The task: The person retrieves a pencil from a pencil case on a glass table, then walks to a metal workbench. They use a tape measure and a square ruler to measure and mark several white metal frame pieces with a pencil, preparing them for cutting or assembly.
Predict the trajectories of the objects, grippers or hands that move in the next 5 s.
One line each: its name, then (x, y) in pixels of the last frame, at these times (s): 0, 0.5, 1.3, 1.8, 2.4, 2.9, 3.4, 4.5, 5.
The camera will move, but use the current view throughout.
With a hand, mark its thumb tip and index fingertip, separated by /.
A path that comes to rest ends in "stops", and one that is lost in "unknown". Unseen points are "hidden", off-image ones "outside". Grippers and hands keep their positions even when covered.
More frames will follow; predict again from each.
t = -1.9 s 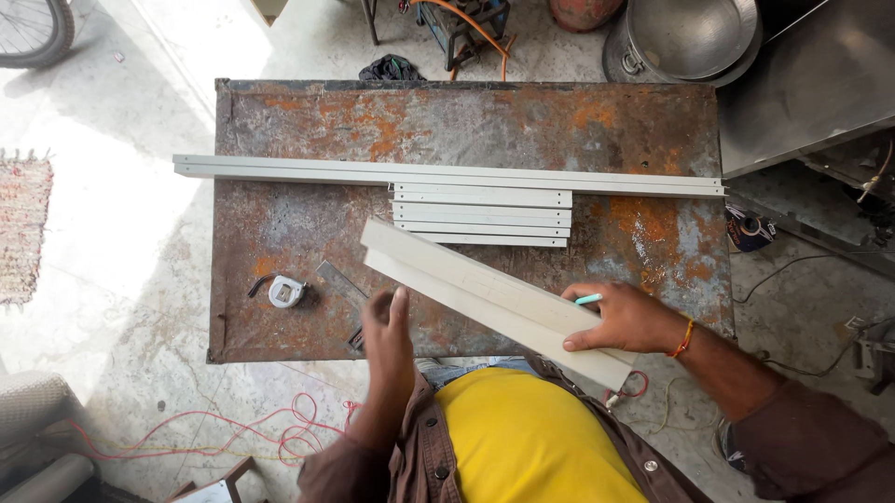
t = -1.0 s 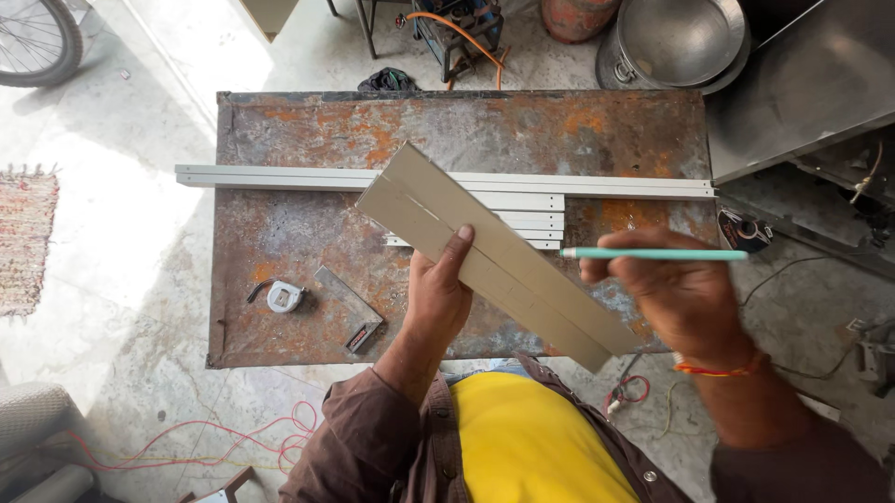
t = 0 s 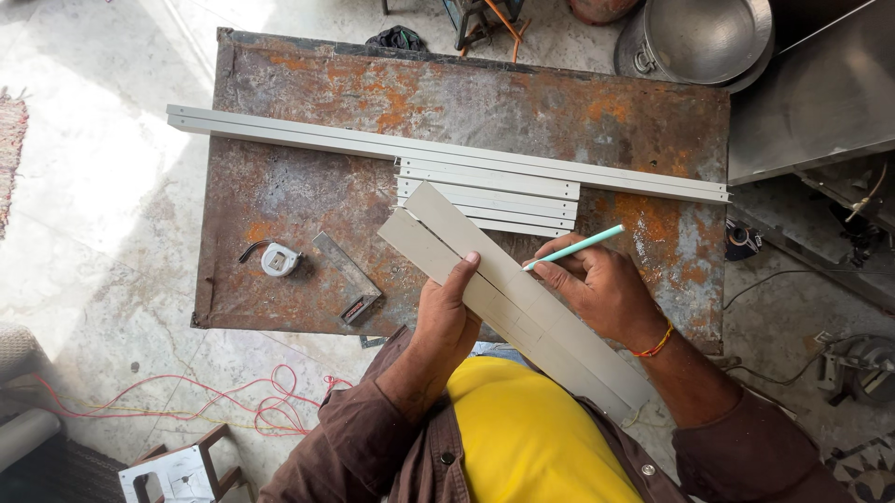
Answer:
mint green pencil: (573, 247) (571, 250) (571, 253) (575, 258) (579, 259) (587, 263) (600, 275) (597, 262) (580, 249)
right hand: (540, 268)/(539, 261) (537, 270)/(537, 262) (540, 273)/(539, 266) (544, 276)/(544, 267) (554, 284)/(555, 275) (564, 290)/(564, 279) (575, 300)/(575, 288) (571, 279)/(565, 273) (567, 257)/(563, 260)

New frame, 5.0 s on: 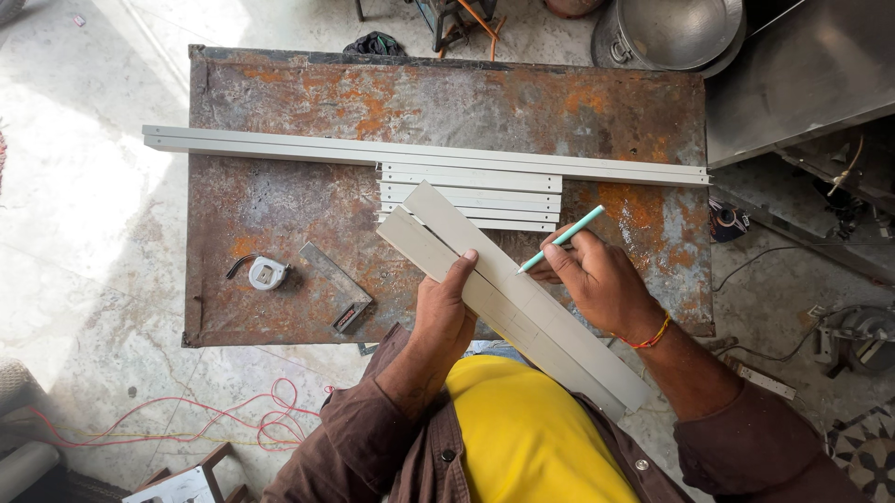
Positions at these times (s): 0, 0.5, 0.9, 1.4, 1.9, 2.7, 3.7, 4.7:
right hand: (548, 248)/(546, 251) (543, 251)/(547, 248) (542, 251)/(547, 249) (540, 251)/(545, 250) (541, 251)/(547, 251) (544, 254)/(552, 251) (549, 260)/(555, 258) (557, 265)/(566, 262)

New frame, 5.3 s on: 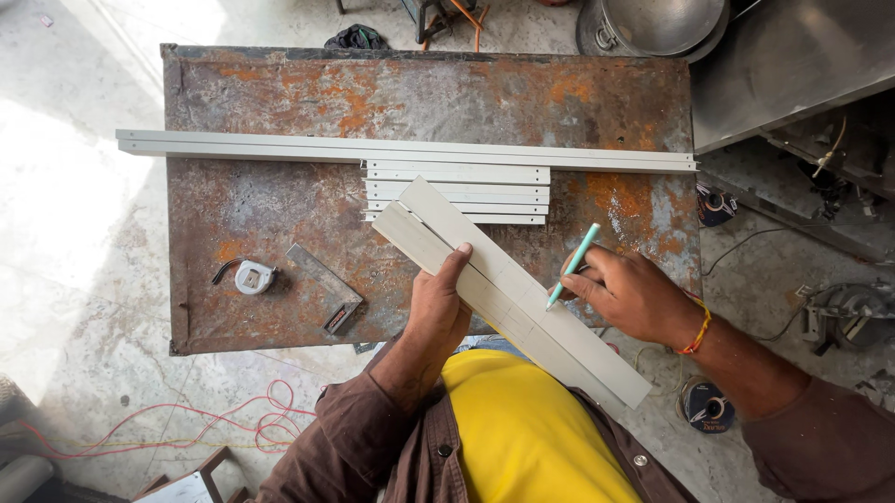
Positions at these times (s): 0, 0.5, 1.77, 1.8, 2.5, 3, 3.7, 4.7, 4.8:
pair of short white metal frame pieces: (509, 293) (510, 298) (529, 207) (530, 208) (538, 204) (539, 202) (540, 202) (528, 202) (527, 201)
mint green pencil: (573, 265) (567, 262) (666, 247) (663, 247) (655, 238) (655, 234) (652, 254) (640, 263) (635, 282)
left hand: (461, 250)/(467, 245) (463, 254)/(467, 250) (537, 154)/(543, 159) (539, 154)/(545, 159) (550, 153)/(554, 156) (552, 152)/(554, 155) (553, 152)/(553, 156) (540, 149)/(542, 156) (539, 148)/(541, 153)
right hand: (563, 278)/(571, 273) (562, 281)/(571, 275) (608, 241)/(602, 227) (608, 241)/(601, 227) (617, 232)/(614, 216) (616, 230)/(612, 216) (613, 248)/(606, 234) (605, 267)/(600, 255) (601, 277)/(595, 265)

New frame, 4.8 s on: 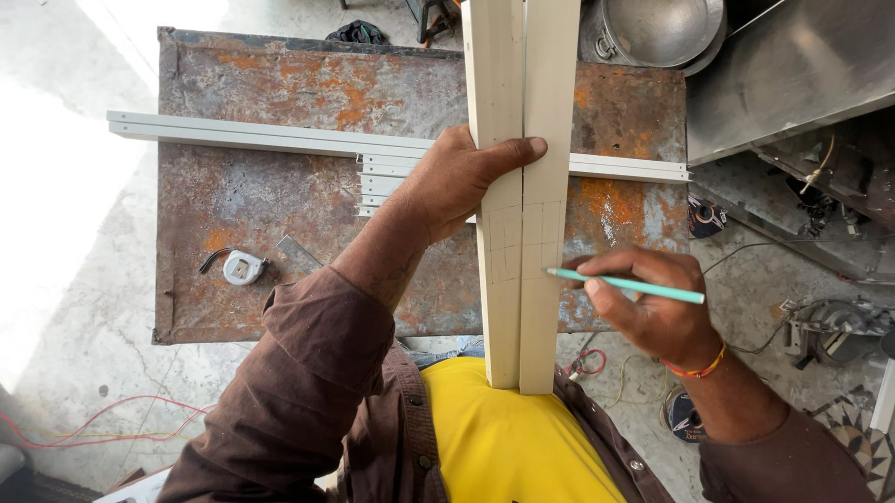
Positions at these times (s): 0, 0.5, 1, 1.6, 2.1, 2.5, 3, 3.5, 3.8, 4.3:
pair of short white metal frame pieces: (522, 198) (516, 196) (411, 226) (359, 276) (373, 279) (442, 177) (449, 111) (456, 114) stops
mint green pencil: (625, 284) (625, 279) (515, 281) (454, 311) (467, 315) (516, 195) (509, 114) (552, 235) (552, 268) (563, 289)
pair of short white metal frame pieces: (369, 205) (369, 205) (369, 205) (369, 205) (369, 205) (369, 205) (369, 205) (474, 169) (475, 216) (473, 249)
left hand: (536, 146)/(538, 152) (525, 141)/(532, 149) (359, 167)/(379, 167) (270, 222)/(324, 220) (304, 238)/(340, 243) (371, 245)/(384, 243) (392, 314)/(378, 311) (369, 207)/(350, 204) (372, 251)/(357, 248) (384, 291)/(357, 267)
right hand: (592, 277)/(587, 266) (602, 276)/(591, 263) (490, 308)/(489, 266) (438, 362)/(426, 294) (453, 339)/(447, 295) (497, 213)/(496, 183) (496, 143)/(495, 112) (536, 225)/(541, 223) (535, 256)/(541, 256) (536, 292)/(548, 275)

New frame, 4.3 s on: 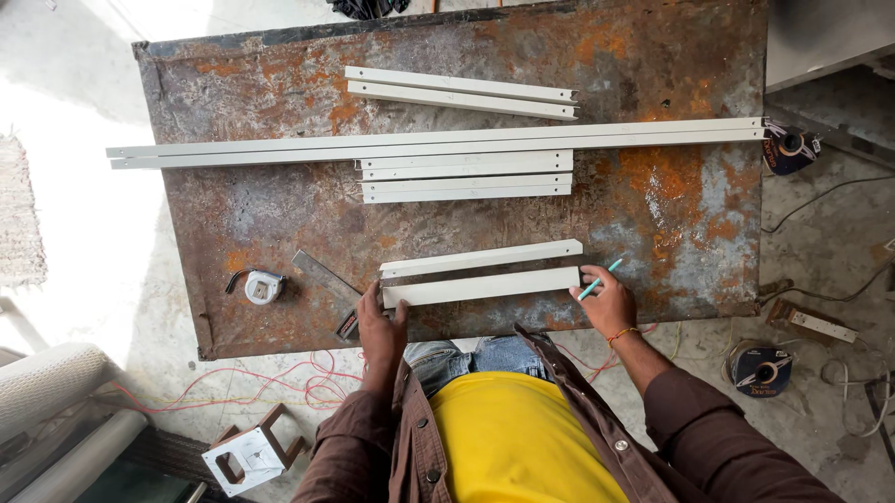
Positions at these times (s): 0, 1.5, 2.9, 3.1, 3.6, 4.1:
mint green pencil: (600, 279) (596, 269) (634, 310) (562, 333) (467, 347) (624, 275)
white tape measure: (263, 286) (263, 286) (255, 288) (290, 295) (420, 362) (325, 284)
left hand: (404, 298)/(374, 276) (383, 290)/(378, 289) (272, 295)/(239, 267) (309, 304)/(287, 279) (428, 372)/(424, 341) (344, 287)/(349, 280)
right hand: (569, 285)/(583, 263) (570, 274)/(577, 259) (604, 295)/(615, 289) (539, 318)/(544, 313) (442, 353)/(453, 352) (598, 265)/(604, 257)

